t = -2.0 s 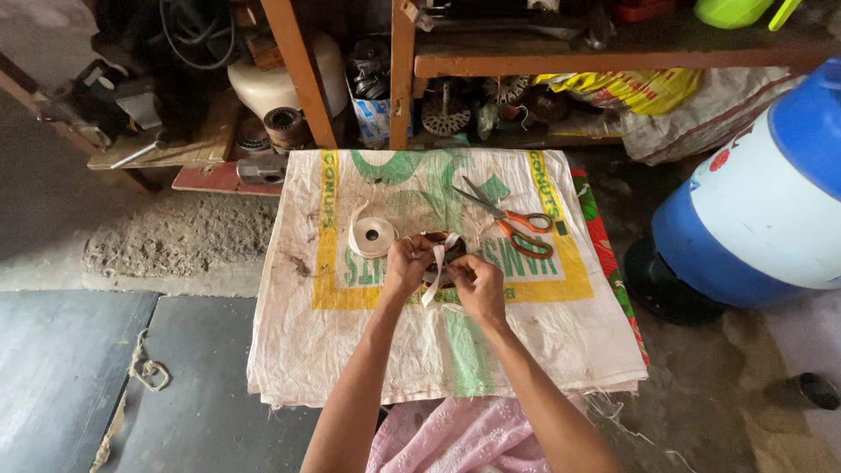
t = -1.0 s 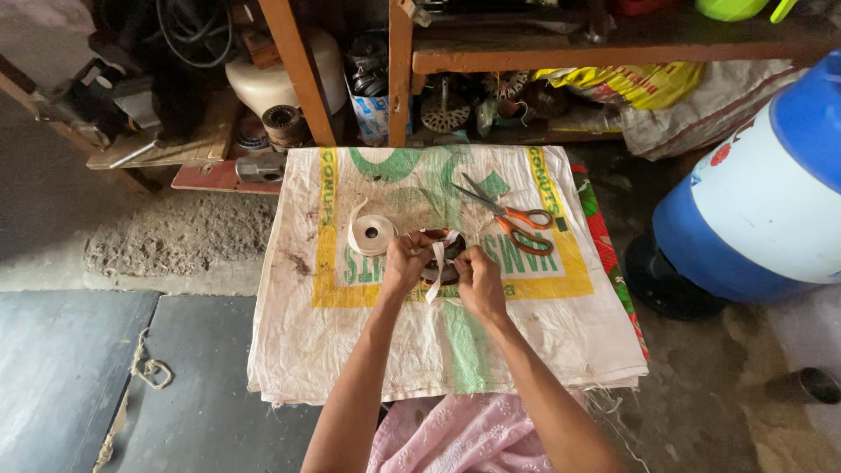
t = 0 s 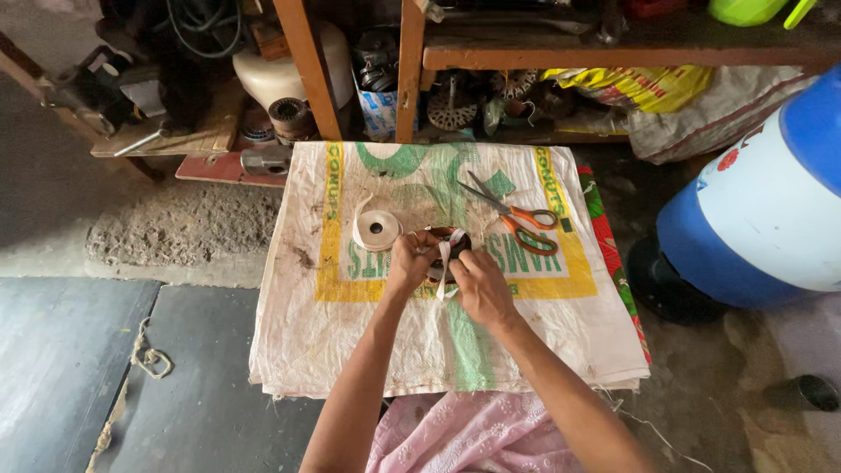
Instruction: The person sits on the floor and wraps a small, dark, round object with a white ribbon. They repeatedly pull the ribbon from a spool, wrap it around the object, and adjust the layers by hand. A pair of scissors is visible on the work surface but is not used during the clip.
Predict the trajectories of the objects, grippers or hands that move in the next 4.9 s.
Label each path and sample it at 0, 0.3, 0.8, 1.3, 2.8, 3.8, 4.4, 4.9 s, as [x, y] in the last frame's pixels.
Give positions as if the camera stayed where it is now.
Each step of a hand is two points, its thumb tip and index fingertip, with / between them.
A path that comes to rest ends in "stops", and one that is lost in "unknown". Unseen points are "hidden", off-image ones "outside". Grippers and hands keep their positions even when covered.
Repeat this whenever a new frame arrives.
right hand: [467, 274]/[456, 266] [464, 266]/[460, 263] [452, 269]/[459, 265] [454, 273]/[462, 270] [451, 245]/[442, 244] [463, 240]/[448, 243] [453, 245]/[447, 243] [452, 240]/[448, 243]

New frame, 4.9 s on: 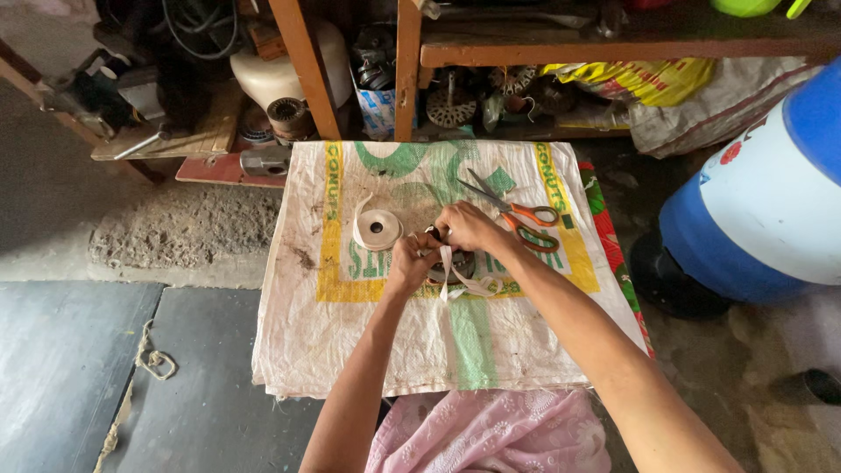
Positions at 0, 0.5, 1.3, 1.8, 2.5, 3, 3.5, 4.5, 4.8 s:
left hand: [439, 254]/[442, 249] [442, 255]/[443, 248] [444, 254]/[444, 251] [448, 270]/[446, 262] [447, 275]/[446, 268] [446, 270]/[446, 263] [445, 264]/[444, 255] [442, 244]/[446, 238] [443, 245]/[446, 241]
right hand: [454, 239]/[449, 242] [451, 234]/[447, 235] [437, 226]/[451, 222] [444, 225]/[454, 220] [468, 259]/[453, 256] [469, 254]/[455, 253] [462, 250]/[451, 248] [453, 286]/[457, 286] [484, 267]/[487, 270]

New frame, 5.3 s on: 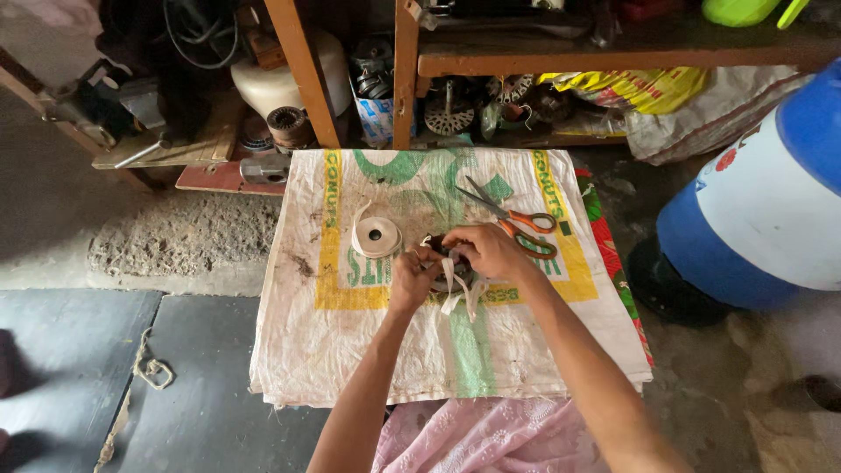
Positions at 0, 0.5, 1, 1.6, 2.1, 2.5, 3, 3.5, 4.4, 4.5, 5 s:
white ribbon strip: [451, 276] [455, 283] [463, 249] [449, 277] [448, 281] [447, 266] stops
right hand: [458, 249]/[446, 240] [459, 251]/[449, 249] [504, 163]/[500, 165] [460, 250]/[444, 242] [466, 261]/[454, 265] [445, 242]/[440, 237] [470, 204]/[465, 193] [445, 301]/[456, 289] [447, 300]/[459, 285] [447, 296]/[456, 285] [449, 294]/[457, 289]

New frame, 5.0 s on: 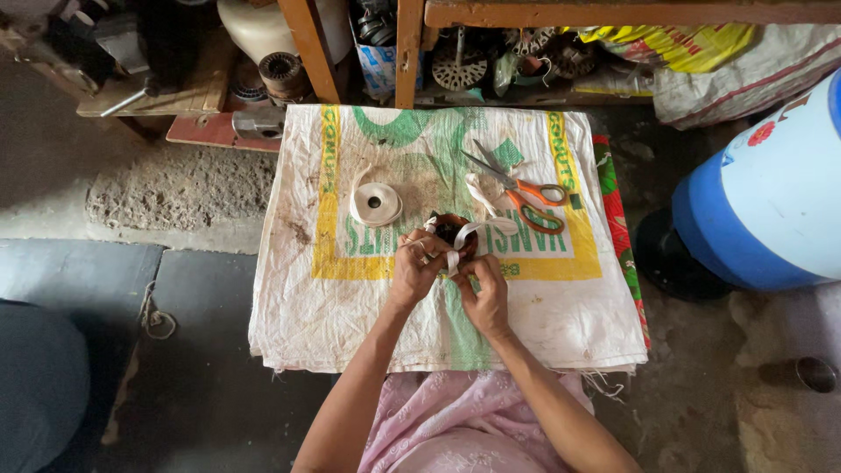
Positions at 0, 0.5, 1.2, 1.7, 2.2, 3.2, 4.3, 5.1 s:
right hand: [457, 276]/[465, 272] [460, 300]/[464, 293] [466, 280]/[465, 267] [463, 272]/[471, 280] [467, 275]/[477, 282] [467, 281]/[468, 277] [462, 242]/[456, 231] [448, 217]/[450, 208]

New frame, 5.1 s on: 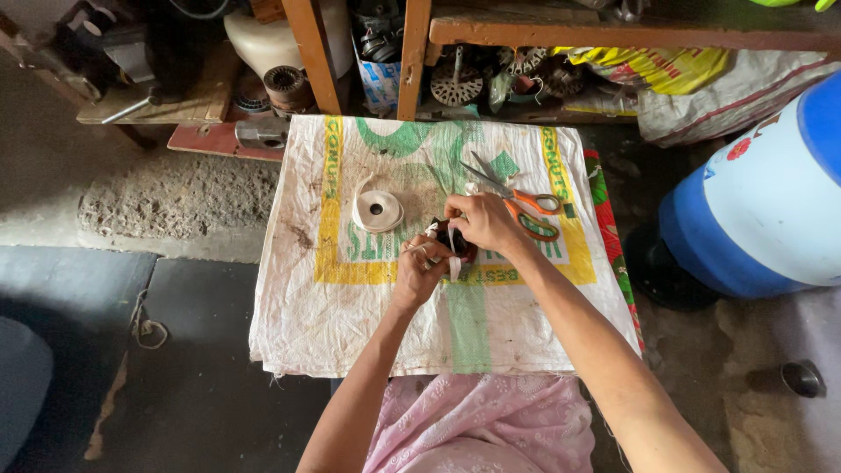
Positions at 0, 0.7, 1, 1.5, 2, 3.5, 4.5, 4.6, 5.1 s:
right hand: [449, 223]/[451, 215] [470, 269]/[473, 269] [460, 272]/[464, 279] [484, 277]/[479, 277] [476, 280]/[474, 283] [477, 271]/[481, 273] [459, 292]/[457, 282] stops

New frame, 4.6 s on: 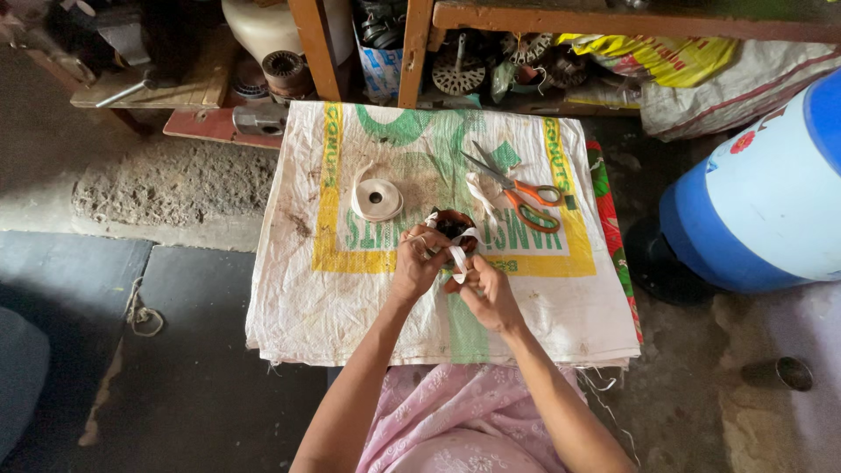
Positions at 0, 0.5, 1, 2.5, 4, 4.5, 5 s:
white ribbon strip: [460, 255] [456, 254] [453, 252] [460, 255] [457, 246] [457, 233] [469, 228]
right hand: [464, 283]/[459, 274] [458, 280]/[462, 274] [454, 283]/[458, 271] [464, 275]/[478, 260] [455, 202]/[456, 199] [468, 179]/[464, 182] [509, 187]/[502, 188]

